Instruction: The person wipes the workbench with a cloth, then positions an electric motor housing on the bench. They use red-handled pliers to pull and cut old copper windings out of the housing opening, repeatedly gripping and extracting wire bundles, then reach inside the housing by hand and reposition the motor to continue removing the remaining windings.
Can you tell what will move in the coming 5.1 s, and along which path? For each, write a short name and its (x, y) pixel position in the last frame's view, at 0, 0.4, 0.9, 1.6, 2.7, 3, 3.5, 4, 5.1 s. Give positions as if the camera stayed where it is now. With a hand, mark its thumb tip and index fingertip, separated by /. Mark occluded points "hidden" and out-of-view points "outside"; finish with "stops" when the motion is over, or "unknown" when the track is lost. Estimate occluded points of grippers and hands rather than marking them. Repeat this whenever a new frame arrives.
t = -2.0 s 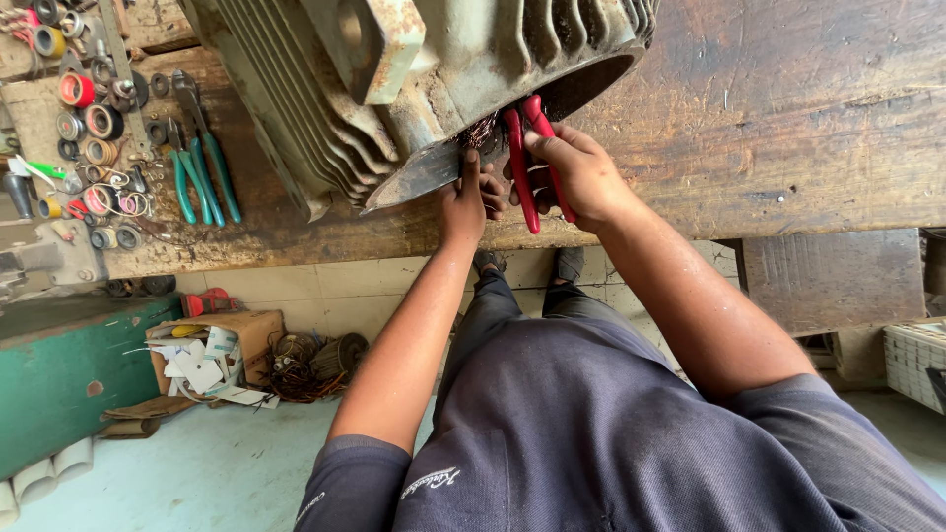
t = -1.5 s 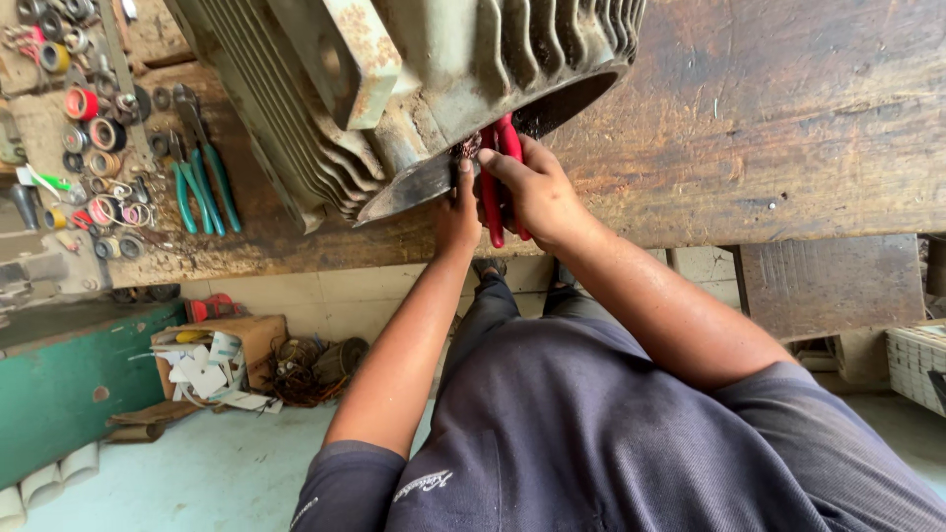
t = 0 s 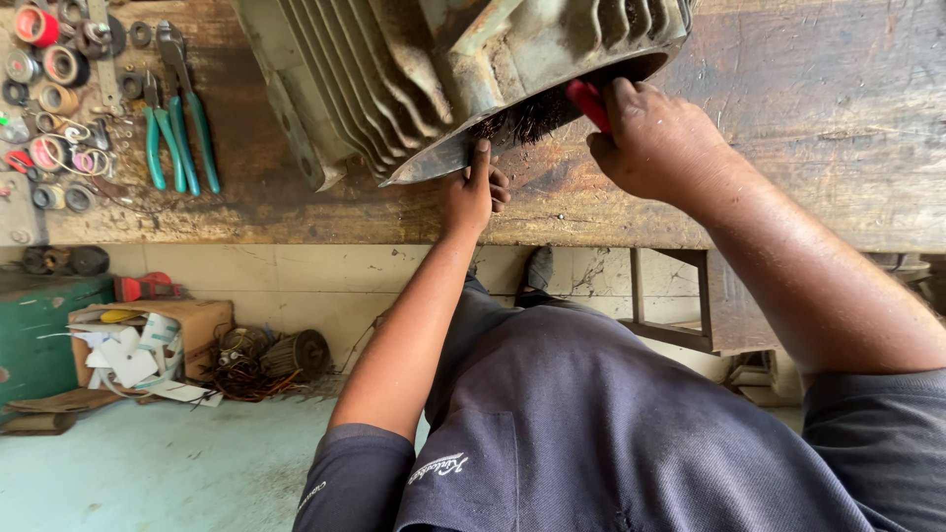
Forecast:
red-handled pliers: (585, 100) (552, 139) (514, 161) (600, 151) (581, 143) (583, 157) (595, 162) (646, 139) (572, 126)
left hand: (485, 147)/(495, 163) (485, 143)/(498, 169) (480, 153)/(491, 172) (499, 164)/(513, 184) (500, 164)/(509, 177) (501, 159)/(509, 168) (494, 148)/(505, 165) stops
right hand: (598, 139)/(621, 104) (546, 176)/(552, 145) (512, 196)/(513, 152) (617, 197)/(593, 148) (594, 176)/(605, 140) (600, 196)/(572, 152) (633, 220)/(605, 189) (656, 196)/(673, 175) (576, 159)/(586, 128)

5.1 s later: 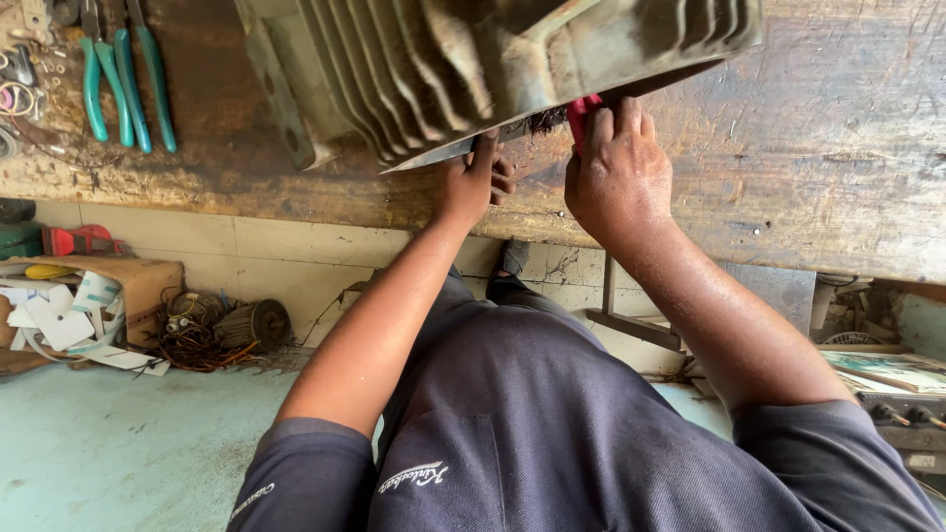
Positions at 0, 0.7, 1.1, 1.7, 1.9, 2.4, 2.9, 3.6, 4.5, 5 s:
red-handled pliers: (582, 118) (631, 148) (591, 124) (542, 144) (524, 150) (551, 126) (563, 115) (541, 107) (558, 117) (549, 121)
left hand: (491, 133)/(498, 152) (492, 130)/(497, 151) (485, 130)/(494, 151) (490, 134)/(497, 150) (483, 142)/(484, 147) (483, 129)/(488, 146) (496, 124)/(505, 141) (471, 128)/(487, 142) (474, 139)/(483, 150) (475, 140)/(485, 154)
right hand: (582, 154)/(597, 122) (650, 204)/(615, 148) (610, 162)/(589, 118) (540, 179)/(532, 119) (517, 175)/(518, 135) (555, 180)/(548, 103) (569, 143)/(557, 91) (538, 121)/(530, 83) (541, 142)/(559, 96) (554, 165)/(581, 124)

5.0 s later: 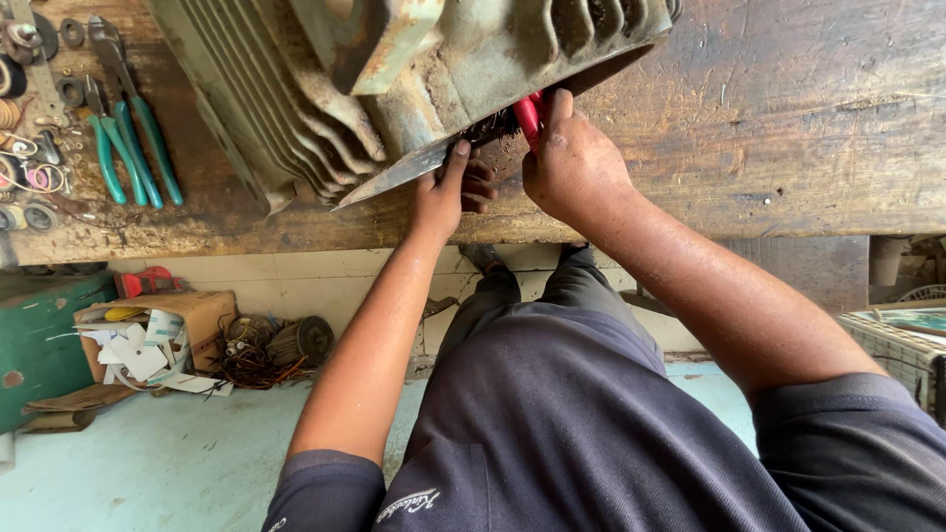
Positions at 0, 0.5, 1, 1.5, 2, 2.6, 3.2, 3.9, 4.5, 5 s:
red-handled pliers: (528, 117) (527, 122) (496, 181) (572, 124) (621, 137) (643, 94) (578, 116) (460, 161) (474, 163) (528, 139)
left hand: (461, 146)/(476, 157) (462, 146)/(478, 157) (465, 176)/(457, 166) (473, 148)/(490, 157) (492, 138)/(504, 145) (525, 130)/(535, 134) (500, 117)/(509, 131) (490, 174)/(476, 157) (471, 182)/(461, 153) (445, 146)/(456, 157)
right hand: (540, 161)/(562, 114) (517, 163)/(526, 132) (478, 181)/(475, 187) (576, 126)/(540, 121) (633, 187)/(609, 127) (632, 143)/(677, 123) (557, 165)/(566, 133) (443, 181)/(448, 156) (457, 203)/(452, 141) (533, 199)/(499, 158)

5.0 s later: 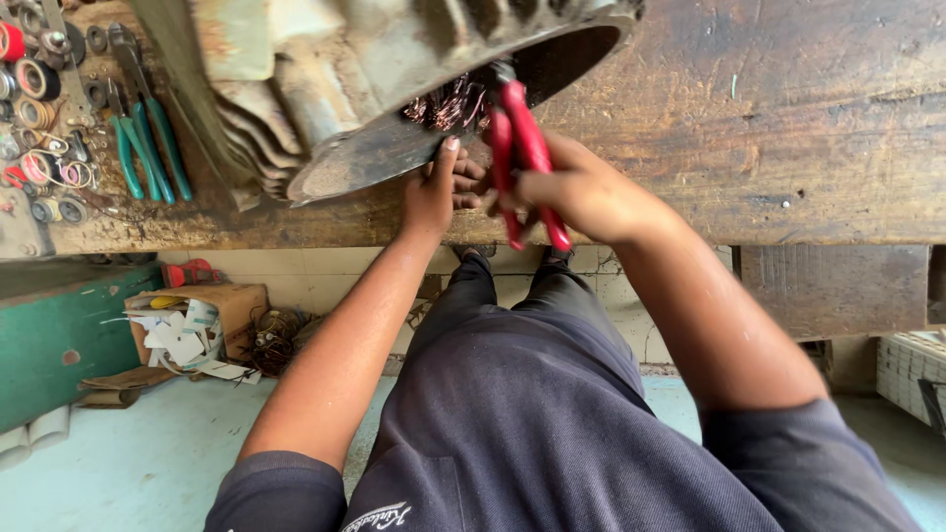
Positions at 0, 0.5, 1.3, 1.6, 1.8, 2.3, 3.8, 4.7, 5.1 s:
red-handled pliers: (516, 136) (482, 115) (414, 214) (567, 243) (564, 202) (501, 115) (541, 170) (603, 158) (593, 152)
left hand: (448, 144)/(463, 156) (447, 147)/(460, 154) (458, 145)/(465, 158) (462, 146)/(473, 159) (460, 144)/(473, 158) (454, 146)/(470, 153) (478, 176)/(491, 170) (502, 163)/(515, 160) (497, 159)/(512, 162)
right hand: (519, 199)/(488, 156) (481, 150)/(459, 128) (441, 273)/(422, 221) (583, 307)/(551, 255) (592, 278)/(547, 215) (518, 160)/(476, 110) (517, 178)/(494, 171) (602, 207)/(583, 154) (583, 197)/(580, 149)

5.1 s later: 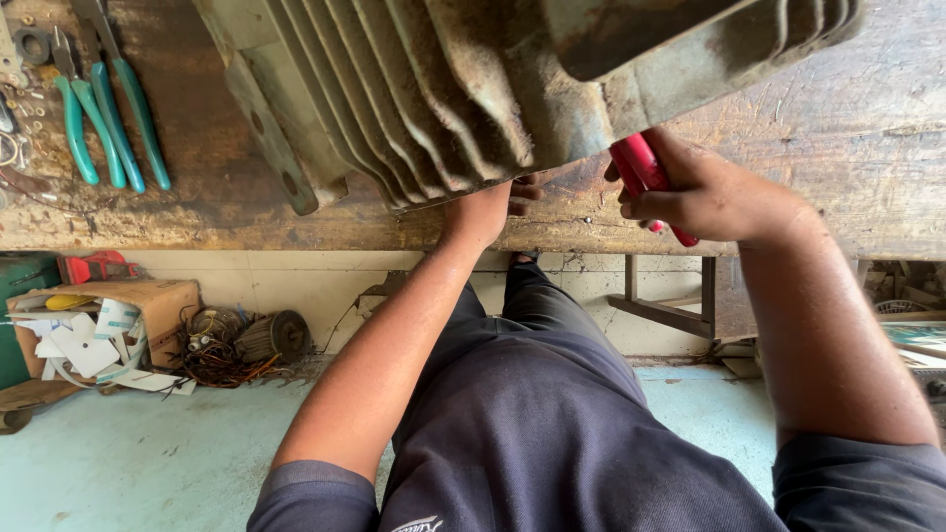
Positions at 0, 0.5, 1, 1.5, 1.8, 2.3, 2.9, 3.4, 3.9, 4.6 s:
red-handled pliers: (637, 163) (520, 271) (584, 146) (570, 163) (526, 201) (595, 201) (559, 181) (501, 176) (573, 163) (594, 152)
left hand: (515, 160)/(528, 164) (502, 153)/(507, 156) (493, 144)/(500, 161) (491, 158)/(497, 168) (484, 186)/(478, 171) (496, 190)/(484, 159) (479, 168)/(477, 160) (473, 193)/(457, 167) (490, 152)/(501, 169) (501, 155)/(510, 169)
right hand: (627, 207)/(620, 158) (558, 334)/(523, 275) (600, 194)/(575, 141) (555, 185)/(545, 159) (500, 198)/(507, 210) (597, 246)/(551, 196) (555, 213)/(538, 206) (498, 206)/(474, 191) (577, 201)/(553, 141) (581, 178)/(576, 156)

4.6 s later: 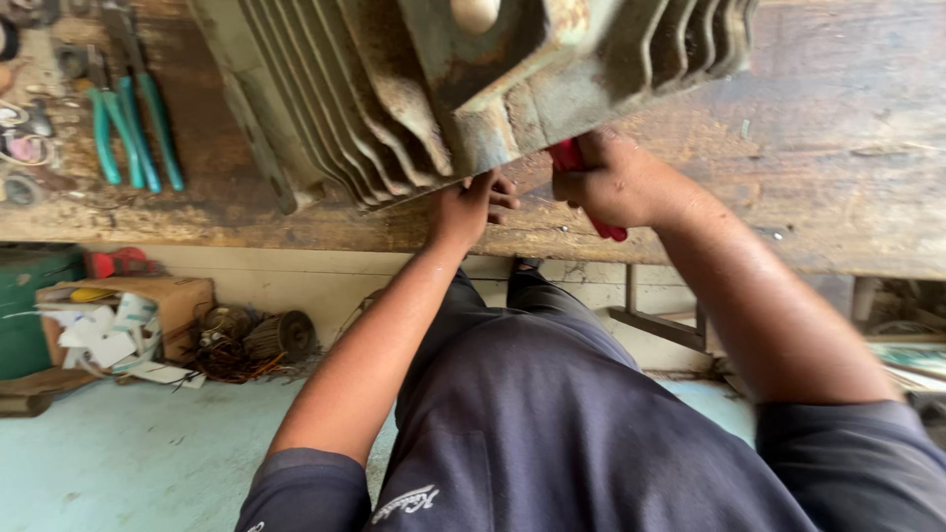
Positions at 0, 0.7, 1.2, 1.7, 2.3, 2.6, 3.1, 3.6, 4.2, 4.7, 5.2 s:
red-handled pliers: (573, 166) (507, 185) (504, 177) (599, 137) (553, 140) (560, 147) (580, 149) (501, 186) (546, 153) (496, 157) (497, 168)
left hand: (491, 166)/(501, 180) (483, 174)/(477, 158) (474, 155)/(470, 154) (491, 147)/(500, 161) (495, 146)/(503, 151) (496, 147)/(503, 150) (496, 148)/(503, 155) (486, 163)/(487, 162) (485, 144)/(493, 150) (496, 151)/(506, 150) (484, 156)/(495, 159)
right hand: (559, 189)/(558, 169) (497, 184)/(482, 183) (492, 177)/(476, 155) (608, 176)/(561, 128) (544, 165)/(533, 132) (547, 172)/(539, 136) (570, 140)/(549, 121) (491, 150)/(476, 155) (563, 194)/(523, 137) (502, 130)/(493, 113) (476, 152)/(481, 138)

